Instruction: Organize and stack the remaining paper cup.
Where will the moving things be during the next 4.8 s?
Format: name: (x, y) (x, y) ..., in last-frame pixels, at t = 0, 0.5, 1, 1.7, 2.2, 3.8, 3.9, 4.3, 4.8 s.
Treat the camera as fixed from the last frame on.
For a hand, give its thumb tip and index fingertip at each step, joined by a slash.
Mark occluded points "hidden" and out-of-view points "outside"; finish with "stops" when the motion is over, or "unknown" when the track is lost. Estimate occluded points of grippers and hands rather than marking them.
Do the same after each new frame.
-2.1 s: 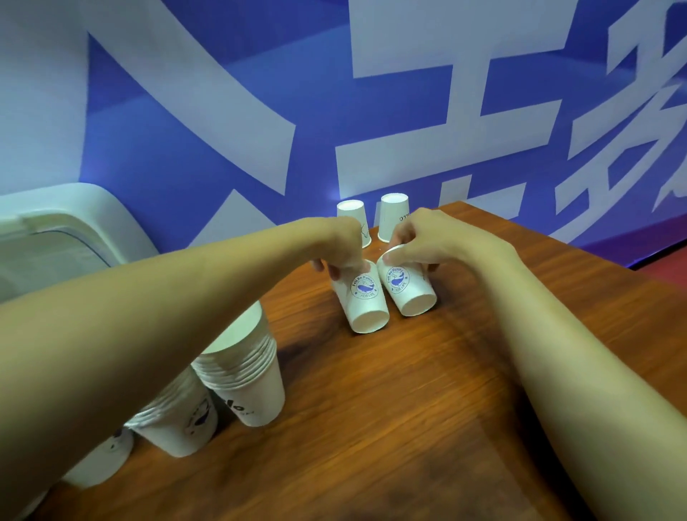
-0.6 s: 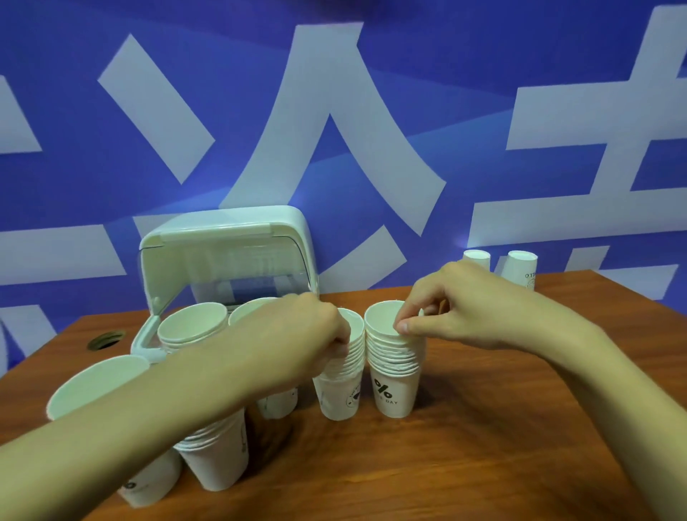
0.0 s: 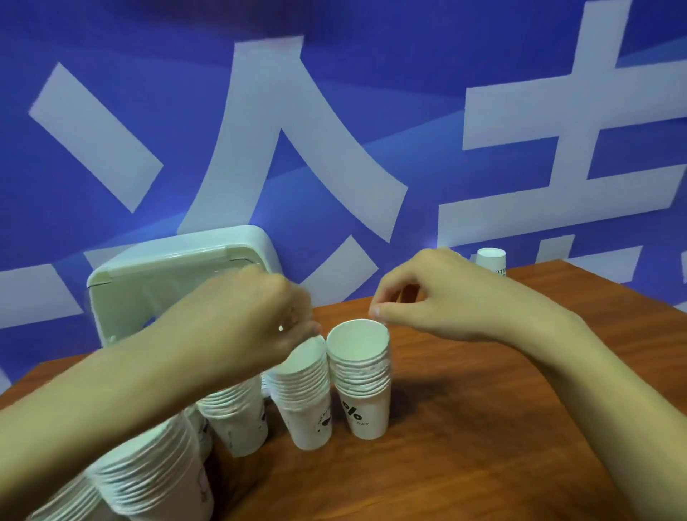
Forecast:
white paper cup with Hi print: (449, 268) (449, 268) (456, 270) (458, 298) (445, 305) (298, 330) (298, 342) hidden hidden
white paper cup with Hello print: (491, 262) (491, 262) (489, 268) (496, 290) (490, 299) (340, 323) (339, 332) hidden hidden
paper cup stack with round logo: (302, 397) (302, 397) (302, 397) (302, 397) (302, 397) (302, 397) (302, 397) (303, 397) (342, 373)
paper cup stack with percent sign: (363, 384) (363, 384) (363, 384) (363, 384) (363, 384) (363, 384) (363, 384) (372, 371) (384, 354)
left hand: (325, 327)/(309, 320) (455, 279)/(445, 268) (453, 287)/(445, 263) (470, 269)/(450, 255) (465, 287)/(445, 284) (299, 337)/(286, 328) (302, 353)/(286, 345) (300, 364)/(297, 355) (314, 356)/(317, 348)
right hand: (370, 308)/(372, 314) (486, 296)/(480, 292) (493, 272)/(494, 246) (485, 251)/(498, 249) (474, 286)/(480, 285) (349, 324)/(358, 321) (344, 337)/(355, 336) unknown

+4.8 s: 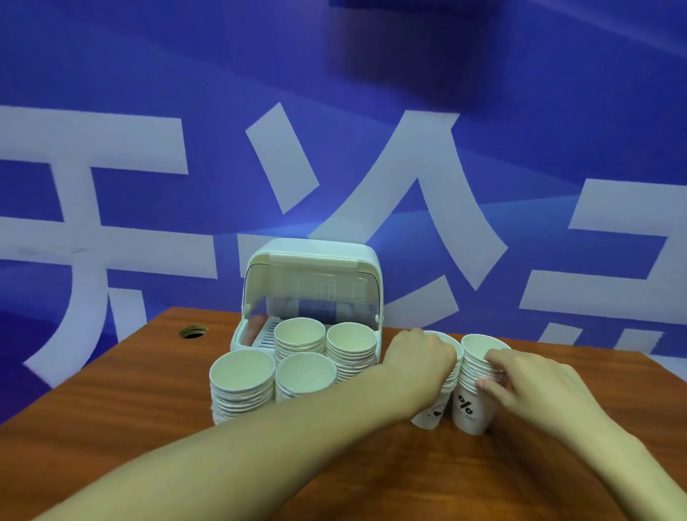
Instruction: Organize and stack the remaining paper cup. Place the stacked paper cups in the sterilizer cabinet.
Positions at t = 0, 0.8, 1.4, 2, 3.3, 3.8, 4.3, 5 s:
paper cup stack with round logo: (438, 389) (435, 368) stops
paper cup stack with small lettering: (299, 339) (299, 339) (307, 342) (290, 356) (284, 303) (279, 305) (274, 304) (281, 304)
paper cup stack with small lettering: (351, 349) (351, 349) (350, 354) (348, 362) (327, 297) (313, 310) stops
left hand: (422, 367)/(424, 362) (275, 341)/(295, 336) (295, 363)/(283, 354) (285, 375)/(278, 348) (277, 310)/(260, 288) (276, 315)/(266, 300) (275, 308)/(268, 300) (283, 314)/(280, 287)
right hand: (475, 375)/(500, 378) (335, 386)/(333, 345) (347, 391)/(352, 368) (345, 387)/(350, 368) (335, 305)/(347, 286) (315, 314)/(319, 295) (314, 308)/(313, 291) (318, 309)/(321, 296)

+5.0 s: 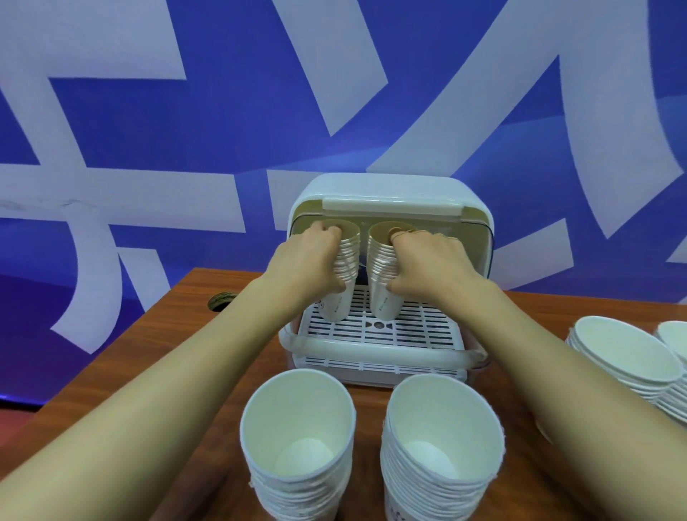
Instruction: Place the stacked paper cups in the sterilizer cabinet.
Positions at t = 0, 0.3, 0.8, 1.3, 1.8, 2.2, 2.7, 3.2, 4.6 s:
paper cup stack with small lettering: (385, 270) (385, 273) (387, 275) (393, 238) stops
paper cup stack with percent sign: (299, 451) (299, 451) (299, 451) (299, 451) (309, 452) (313, 450) (335, 296) (334, 275) (336, 294)
paper cup stack with Hi print: (440, 453) (440, 453) (440, 453) (440, 453) (421, 463) (423, 447) (408, 291) (393, 284) (381, 299)
left hand: (344, 283)/(336, 246) (334, 278)/(337, 223) (298, 276)/(304, 273) (294, 425)/(300, 389) outside/(301, 476) (327, 515)/(299, 469) (334, 323)/(303, 281) (334, 278)/(321, 257) (331, 315)/(322, 280)
right hand: (392, 275)/(397, 258) (390, 274)/(396, 258) (401, 267)/(402, 241) (427, 341)/(434, 320) outside/(421, 460) (434, 505)/(425, 439) (423, 303)/(428, 263) (390, 290)/(399, 267) (378, 308)/(380, 269)

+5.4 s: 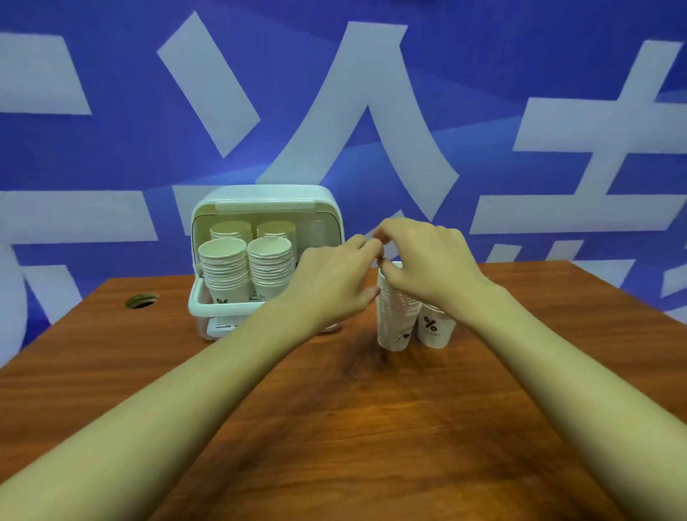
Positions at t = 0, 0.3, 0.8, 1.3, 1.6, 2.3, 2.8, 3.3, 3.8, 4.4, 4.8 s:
paper cup stack with round logo: (396, 312) (405, 308) (403, 305) (344, 296) (287, 295) (259, 311) (263, 310) (278, 300) (320, 252) (323, 260) (325, 267)
paper cup stack with percent sign: (436, 322) (436, 322) (443, 303) (388, 268) (331, 249) (310, 261) (313, 256) (313, 250) (315, 244) (317, 236) (319, 231)
left hand: (381, 280)/(377, 252) (416, 313)/(406, 278) (408, 309)/(404, 286) (351, 301)/(342, 273) (290, 301)/(282, 268) (262, 316)/(246, 293) (266, 312)/(252, 292) (284, 304)/(268, 280) (325, 259)/(307, 233) (316, 265)/(317, 250) (318, 274)/(318, 257)
right hand: (379, 251)/(376, 237) (443, 290)/(440, 249) (440, 309)/(448, 291) (390, 276)/(407, 259) (335, 257)/(345, 238) (313, 265)/(315, 251) (316, 259)/(316, 240) (324, 250)/(322, 232) (341, 238)/(342, 237) (348, 245)/(348, 242) (346, 248)/(347, 244)

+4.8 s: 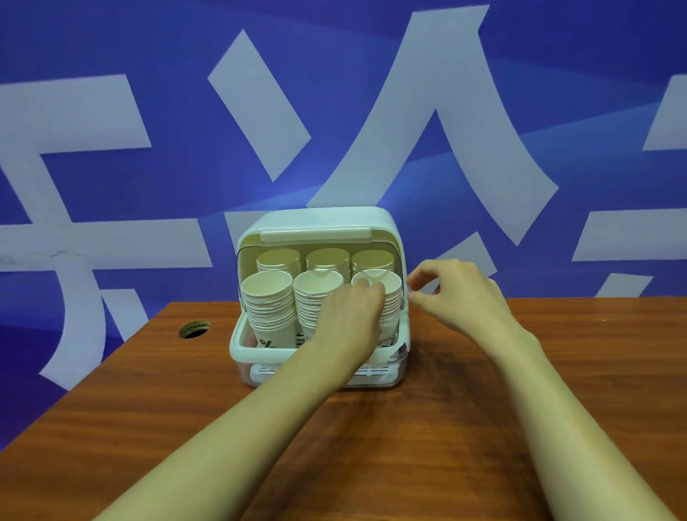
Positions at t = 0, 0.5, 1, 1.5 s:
left hand: (373, 317)/(372, 296) (376, 324)/(371, 293) (359, 335)/(341, 319) (337, 347)/(313, 320)
right hand: (407, 286)/(409, 280) (403, 293)/(408, 285) (398, 331)/(410, 316) (392, 355)/(403, 324)

